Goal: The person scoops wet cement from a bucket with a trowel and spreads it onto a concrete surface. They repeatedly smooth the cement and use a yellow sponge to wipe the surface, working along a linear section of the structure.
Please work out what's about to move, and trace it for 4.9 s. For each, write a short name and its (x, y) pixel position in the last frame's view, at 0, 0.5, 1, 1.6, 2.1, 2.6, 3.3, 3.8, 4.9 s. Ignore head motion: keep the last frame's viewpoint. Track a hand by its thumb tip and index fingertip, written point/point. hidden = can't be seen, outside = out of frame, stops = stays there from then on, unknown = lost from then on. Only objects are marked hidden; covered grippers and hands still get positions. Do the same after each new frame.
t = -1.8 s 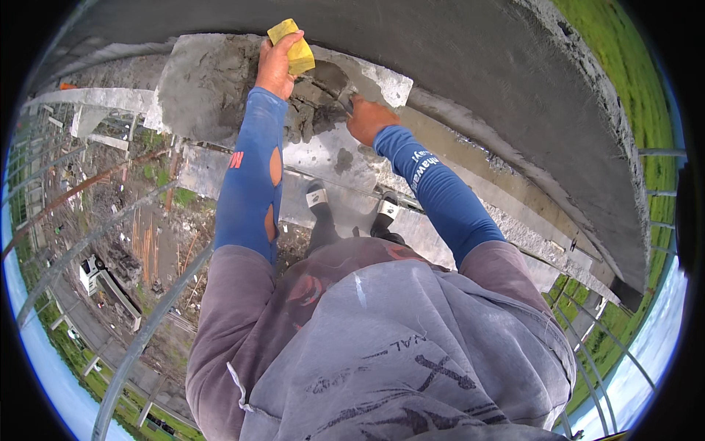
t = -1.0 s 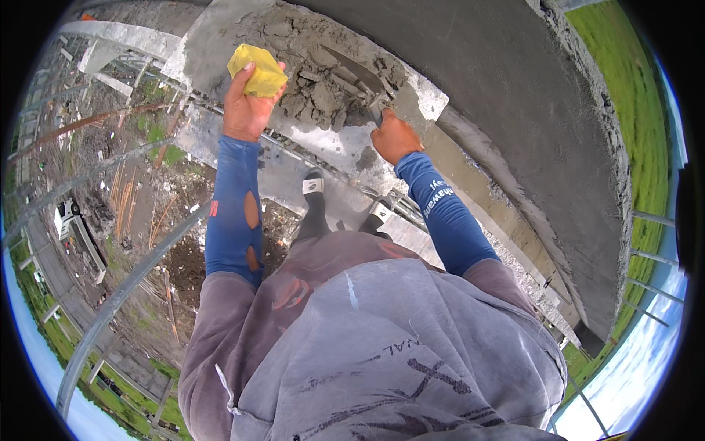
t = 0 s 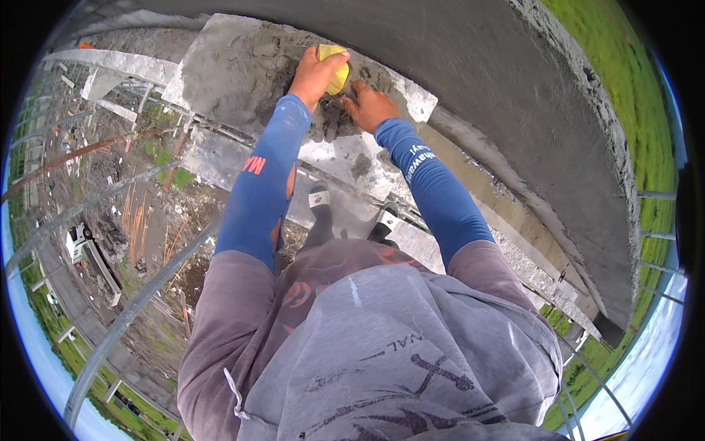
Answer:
yellow sponge: (334, 68) (200, 151) (201, 210) (207, 208) (219, 204) (209, 221) (209, 210) (226, 170) (231, 137)
steel trowel with orange and black handle: (348, 93) (362, 98) (319, 98) (327, 120) (385, 87) (352, 61) (323, 61) (334, 24) (362, 51)
left hand: (340, 53)/(330, 50) (189, 142)/(195, 136) (188, 202)/(193, 197) (195, 198)/(201, 194) (209, 193)/(215, 192) (199, 213)/(203, 210) (202, 201)/(205, 199) (221, 161)/(222, 157) (220, 131)/(221, 129)
right hand: (348, 98)/(359, 91) (386, 123)/(392, 112) (356, 122)/(356, 111) (369, 142)/(368, 131) (395, 118)/(401, 110) (386, 85)/(388, 73) (338, 69)/(341, 57) (362, 33)/(378, 25) (377, 68)/(394, 65)

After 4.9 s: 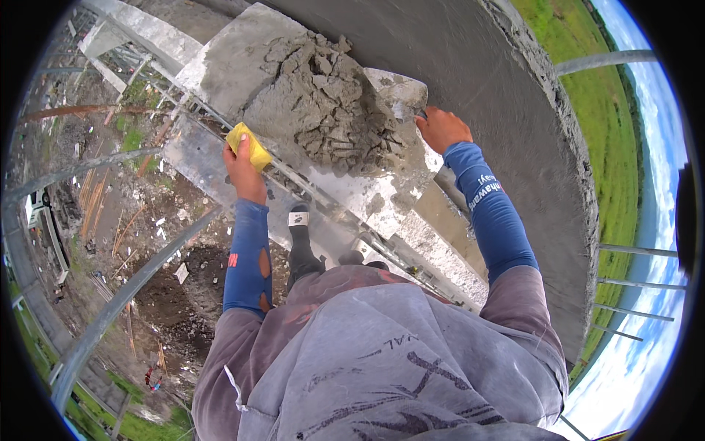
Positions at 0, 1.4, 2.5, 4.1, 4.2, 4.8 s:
yellow sponge: (249, 147) (246, 150) (250, 174) (441, 217) (438, 216) (457, 194)
steel trowel with orange and black handle: (403, 97) (413, 100) (362, 105) (384, 159) stops
left hand: (242, 137)/(238, 133) (240, 149)/(237, 145) (229, 174)/(249, 154) (401, 235)/(399, 214) (391, 236)/(388, 217) (459, 208)/(445, 180)
right hand: (415, 119)/(427, 118) (433, 134)/(442, 123) (396, 119)/(392, 103) (433, 218)/(441, 214) (434, 216)/(441, 216) (451, 206)/(465, 173)

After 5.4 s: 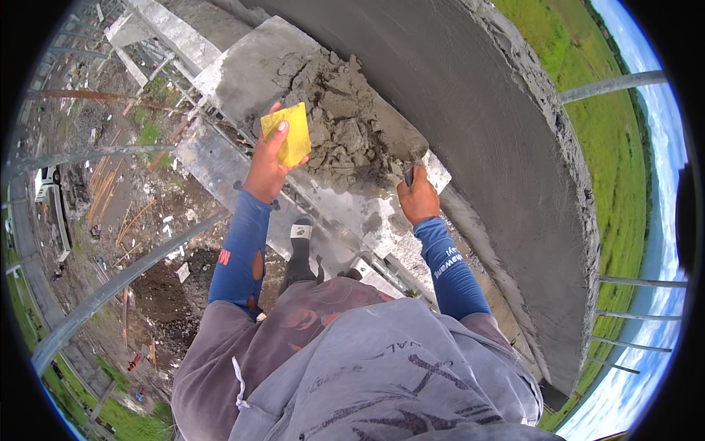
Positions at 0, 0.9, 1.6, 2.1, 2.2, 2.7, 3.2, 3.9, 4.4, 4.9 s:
yellow sponge: (286, 135) (292, 135) (358, 88) (305, 78) (305, 73) (368, 101) (223, 99) (209, 254) (248, 193) (223, 199)
steel trowel with orange and black handle: (405, 152) (381, 113) (383, 96) (343, 114) (354, 106) (380, 125) (359, 101) (337, 71) (362, 123) (335, 93)
left hand: (284, 122)/(282, 107) (289, 123)/(290, 110) (364, 78)/(358, 71) (316, 61)/(313, 60) (324, 59)/(318, 62) (374, 78)/(372, 88) (217, 80)/(224, 81) (201, 238)/(206, 240) (242, 175)/(244, 172) (215, 181)/(218, 178)
right hand: (397, 178)/(411, 165) (400, 136)/(398, 123) (395, 126)/(396, 115) (373, 144)/(372, 132) (379, 147)/(378, 135) (395, 149)/(396, 138) (384, 130)/(383, 117) (364, 82)/(353, 72) (383, 158)/(385, 147) (369, 127)/(365, 109)

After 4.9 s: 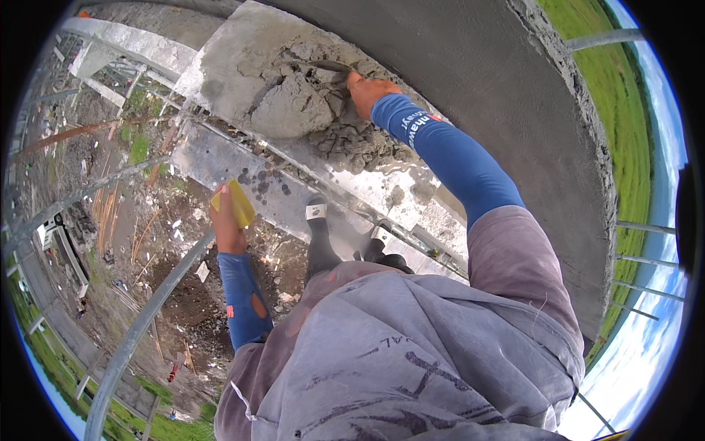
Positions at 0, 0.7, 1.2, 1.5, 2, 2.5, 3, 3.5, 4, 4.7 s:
yellow sponge: (235, 204) (238, 185) (345, 165) (483, 181) (437, 201) (480, 187) (346, 89) (365, 71) (340, 57) (373, 86)
steel trowel with orange and black handle: (334, 69) (348, 87) (390, 122) (399, 150) (399, 150) (399, 150) (388, 127) (427, 105) (410, 91) (402, 120)
left hand: (223, 187)/(225, 182) (222, 176)/(228, 169) (344, 158)/(341, 134) (488, 199)/(482, 156) (443, 232)/(438, 210) (489, 203)/(475, 168) (354, 79)/(341, 65) (370, 57)/(361, 51) (357, 37)/(343, 38) (390, 83)/(377, 72)
right hand: (376, 99)/(368, 81) (382, 121)/(378, 105) (385, 154)/(392, 139) (491, 186)/(484, 163) (438, 202)/(442, 191) (478, 195)/(488, 171) (387, 161)/(397, 150) (425, 140)/(433, 138) (413, 127)/(416, 117) (408, 167)/(414, 156)

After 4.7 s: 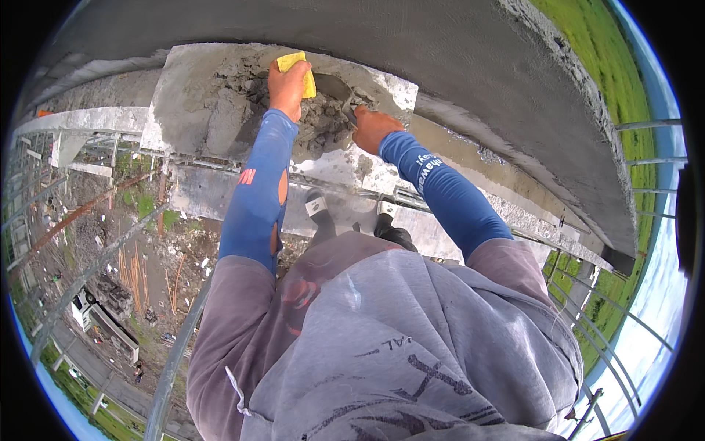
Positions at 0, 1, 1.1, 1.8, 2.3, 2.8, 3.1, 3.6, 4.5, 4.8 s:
yellow sponge: (298, 74) (229, 147) (232, 148) (238, 142) (226, 138) (201, 115) (203, 74) (189, 104) (224, 148) (223, 155)
steel trowel with orange and black handle: (337, 93) (226, 119) (221, 116) (266, 119) (227, 94) (248, 90) (263, 70) (256, 102) (245, 108) (224, 91)
left hand: (310, 65)/(299, 59) (233, 135)/(218, 139) (237, 135)/(218, 139) (242, 133)/(220, 138) (233, 126)/(214, 129) (212, 106)/(195, 105) (206, 57)/(200, 59) (190, 82)/(188, 89) (222, 137)/(218, 140) (220, 141)/(218, 143)
right hand: (365, 133)/(368, 122) (280, 124)/(275, 115) (276, 114)/(271, 106) (306, 136)/(325, 126) (268, 97)/(286, 84) (287, 94)/(295, 79) (306, 101)/(305, 80) (298, 112)/(312, 102) (275, 121)/(291, 111) (248, 106)/(267, 104)

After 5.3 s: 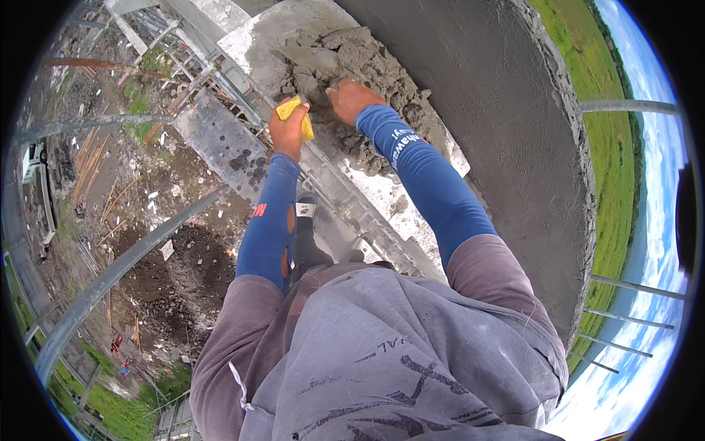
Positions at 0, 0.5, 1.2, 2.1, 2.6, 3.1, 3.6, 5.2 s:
yellow sponge: (295, 115) (303, 127) (350, 151) (432, 227) (485, 220) (392, 51) (317, 15) (230, 257)
steel trowel with orange and black handle: (329, 79) (349, 51) (403, 113) (482, 317) (495, 252) (361, 7) (363, 1) (333, 41)
left hand: (305, 101)/(295, 100) (310, 116)/(303, 106) (356, 152)/(338, 118) (421, 227)/(433, 233) (484, 218)/(489, 209) (403, 48)/(394, 36) (329, 3)/(314, 3) (235, 249)/(224, 244)
right hand: (333, 97)/(350, 97) (346, 107)/(363, 106) (406, 164)/(413, 167) (468, 320)/(462, 323) (478, 275)/(477, 278) (355, 60)/(348, 64) (379, 48)/(383, 39) (359, 82)/(359, 65)

